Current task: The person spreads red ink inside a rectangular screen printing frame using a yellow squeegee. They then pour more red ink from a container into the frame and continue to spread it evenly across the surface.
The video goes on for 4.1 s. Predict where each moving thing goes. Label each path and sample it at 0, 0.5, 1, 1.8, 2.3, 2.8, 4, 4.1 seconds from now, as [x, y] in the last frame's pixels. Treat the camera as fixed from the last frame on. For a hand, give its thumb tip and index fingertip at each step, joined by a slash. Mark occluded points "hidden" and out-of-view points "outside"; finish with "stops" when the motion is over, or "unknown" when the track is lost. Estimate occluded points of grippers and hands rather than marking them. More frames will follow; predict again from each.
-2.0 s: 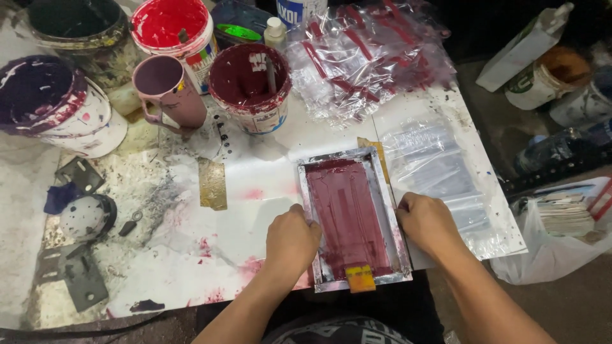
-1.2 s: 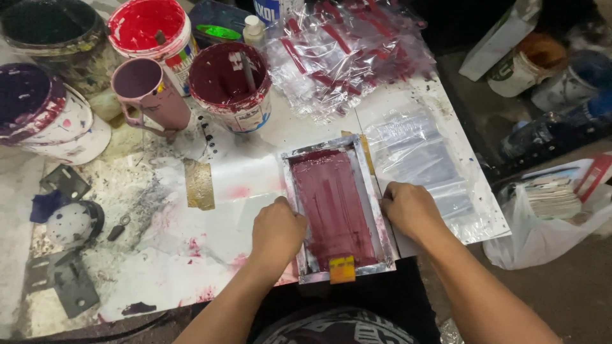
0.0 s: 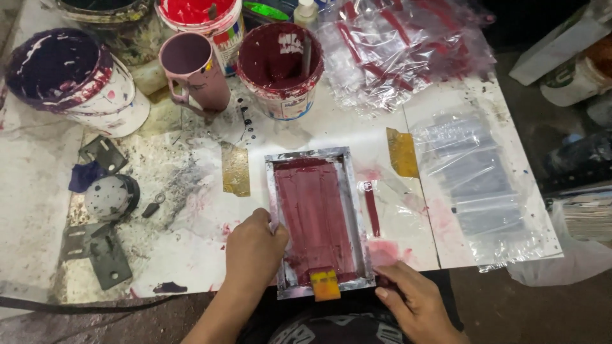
left hand: [276, 230]/[269, 234] [278, 229]/[273, 233] [279, 229]/[273, 234] [281, 228]/[273, 235] [280, 227]/[272, 236] [280, 226]/[272, 233] [294, 249]/[280, 219] [293, 250]/[280, 220]
right hand: [380, 288]/[373, 268] [382, 288]/[378, 270] [381, 286]/[378, 271] [381, 287]/[377, 271] [380, 286]/[377, 270] [380, 285]/[377, 268] [372, 277]/[372, 261] [372, 277]/[369, 262]

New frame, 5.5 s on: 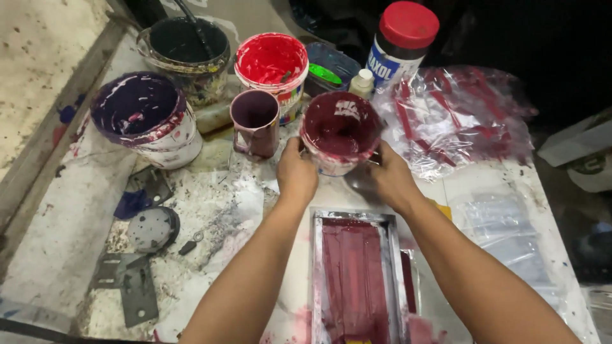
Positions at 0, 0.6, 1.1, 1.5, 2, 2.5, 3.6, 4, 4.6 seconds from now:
white tub of maroon ink: [340, 132] [363, 251] [366, 262] [367, 209] [313, 230] [279, 257] [274, 259] [287, 255] [305, 262]
ink-stained stirring stick: [368, 153] [422, 325] [418, 336] [415, 262] [366, 274] [334, 300] [319, 296] [326, 287] [338, 330]
clear plastic bag with red stripe: hidden [439, 186] [448, 218] [436, 169] [421, 195] [416, 194] [530, 40] [475, 38] [479, 74]
left hand: [308, 156]/[311, 145] [278, 245]/[333, 223] [288, 231]/[341, 219] [301, 183]/[342, 175] [263, 203]/[307, 194] [229, 235]/[274, 220] [213, 236]/[266, 221] [221, 231]/[278, 217] [233, 241]/[279, 223]
right hand: [364, 168]/[361, 141] [390, 282]/[403, 232] [441, 239]/[439, 201] [471, 170]/[432, 160] [486, 146]/[487, 132] [423, 236]/[422, 224] outside/[580, 10] [442, 79]/[446, 79] outside/[373, 334]

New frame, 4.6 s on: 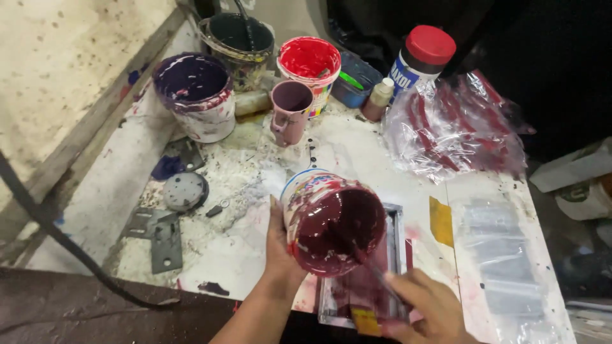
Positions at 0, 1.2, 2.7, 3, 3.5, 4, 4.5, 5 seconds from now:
white tub of maroon ink: [334, 224] [355, 247] [360, 259] [359, 257] [358, 257] [356, 257] [354, 249] [354, 248]
ink-stained stirring stick: [368, 265] [401, 299] [398, 312] [406, 307] [386, 316] [412, 294] [415, 308] [403, 312]
left hand: [275, 197]/[312, 191] [300, 215]/[327, 212] [308, 222]/[335, 222] [307, 220]/[333, 221] [307, 223]/[331, 220] [304, 222]/[330, 219] [307, 216]/[328, 214] [308, 214]/[335, 214]
right hand: [387, 324]/[394, 277] [413, 322]/[407, 305] [404, 329]/[399, 316] [412, 326]/[411, 308] [391, 340]/[387, 322] [417, 314]/[416, 295] [427, 327]/[418, 304] [413, 334]/[405, 315]

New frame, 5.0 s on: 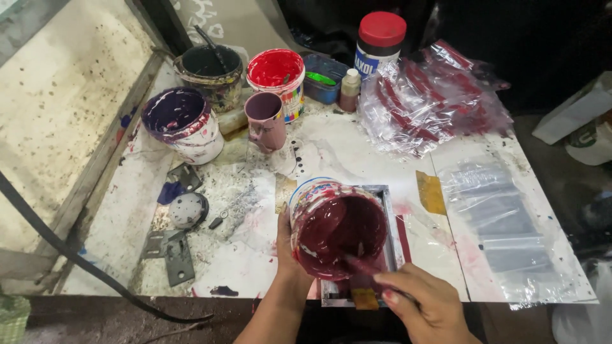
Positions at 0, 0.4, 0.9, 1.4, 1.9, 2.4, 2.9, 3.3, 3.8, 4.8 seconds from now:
white tub of maroon ink: [338, 229] [338, 224] [340, 216] [340, 215] [334, 215] [337, 224] [337, 222] [339, 223] [341, 226] [343, 231]
ink-stained stirring stick: [376, 275] [387, 249] [382, 246] [371, 251] [375, 248] [387, 238] [387, 256] [376, 265] [349, 256] [360, 244]
left hand: [289, 206]/[316, 202] [284, 202]/[317, 198] [288, 193]/[317, 190] [287, 190]/[319, 187] [279, 192]/[308, 185] [284, 203]/[310, 194] [286, 200]/[313, 193] [288, 200]/[314, 196] [286, 203]/[316, 201] [288, 207]/[321, 206]
right hand: [387, 293]/[378, 277] [398, 276]/[392, 256] [403, 268]/[394, 245] [386, 271]/[373, 255] [385, 263]/[374, 248] [396, 260]/[388, 244] [407, 278]/[393, 256] [385, 277]/[376, 266] [367, 281]/[359, 266] [371, 269]/[363, 248]

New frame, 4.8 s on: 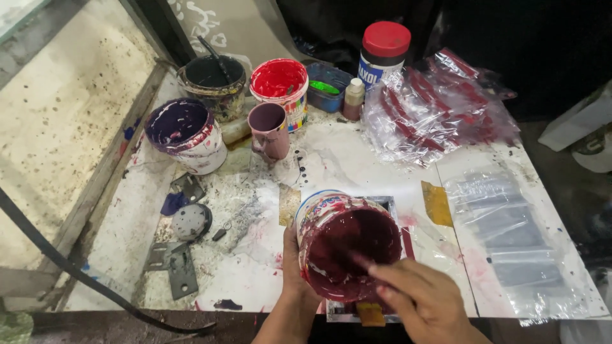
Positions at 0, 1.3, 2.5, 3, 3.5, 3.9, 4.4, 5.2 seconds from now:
ink-stained stirring stick: [368, 265] [400, 274] [424, 263] [424, 263] [425, 263] [427, 263] [394, 278] [398, 272]
left hand: [294, 221]/[327, 220] [295, 219]/[322, 215] [291, 219]/[320, 212] [291, 219]/[318, 212] [292, 219]/[316, 212] [292, 219]/[318, 212] [296, 219]/[322, 212] [293, 223]/[318, 216]
right hand: [380, 291]/[372, 269] [412, 284]/[398, 274] [468, 283]/[463, 267] [468, 283]/[461, 267] [470, 283]/[462, 268] [465, 284]/[454, 267] [402, 292]/[393, 276] [407, 283]/[396, 269]

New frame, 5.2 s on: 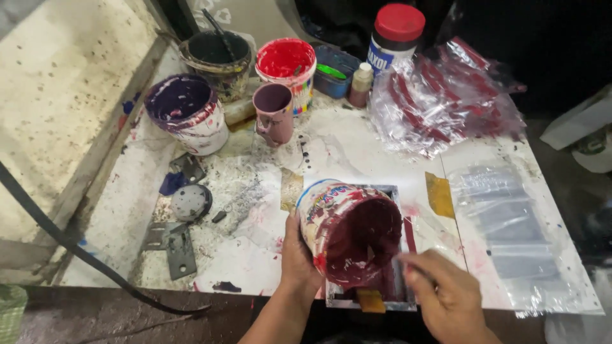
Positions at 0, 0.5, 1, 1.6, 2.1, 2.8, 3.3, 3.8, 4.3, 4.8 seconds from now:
white tub of maroon ink: [350, 232] [349, 233] [348, 230] [347, 232] [348, 232] [351, 234] [352, 232] [338, 224] [335, 222] [327, 218]
ink-stained stirring stick: [402, 260] [404, 248] [407, 249] [403, 244] [408, 260] [401, 267] [404, 265] [432, 249] [427, 236] [450, 219]
left hand: [296, 208]/[321, 203] [296, 208]/[323, 203] [295, 207]/[320, 200] [295, 208]/[320, 199] [295, 207]/[321, 200] [298, 207]/[323, 201] [299, 207]/[323, 202] [287, 207]/[314, 196] [282, 208]/[310, 196] [274, 208]/[303, 200]
right hand: [410, 272]/[400, 257] [415, 271]/[412, 250] [418, 267]/[415, 246] [421, 268]/[414, 248] [428, 276]/[415, 258] [412, 277]/[399, 267] [413, 272]/[400, 258] [481, 278]/[472, 259] [480, 253]/[468, 242] [516, 240]/[504, 234]

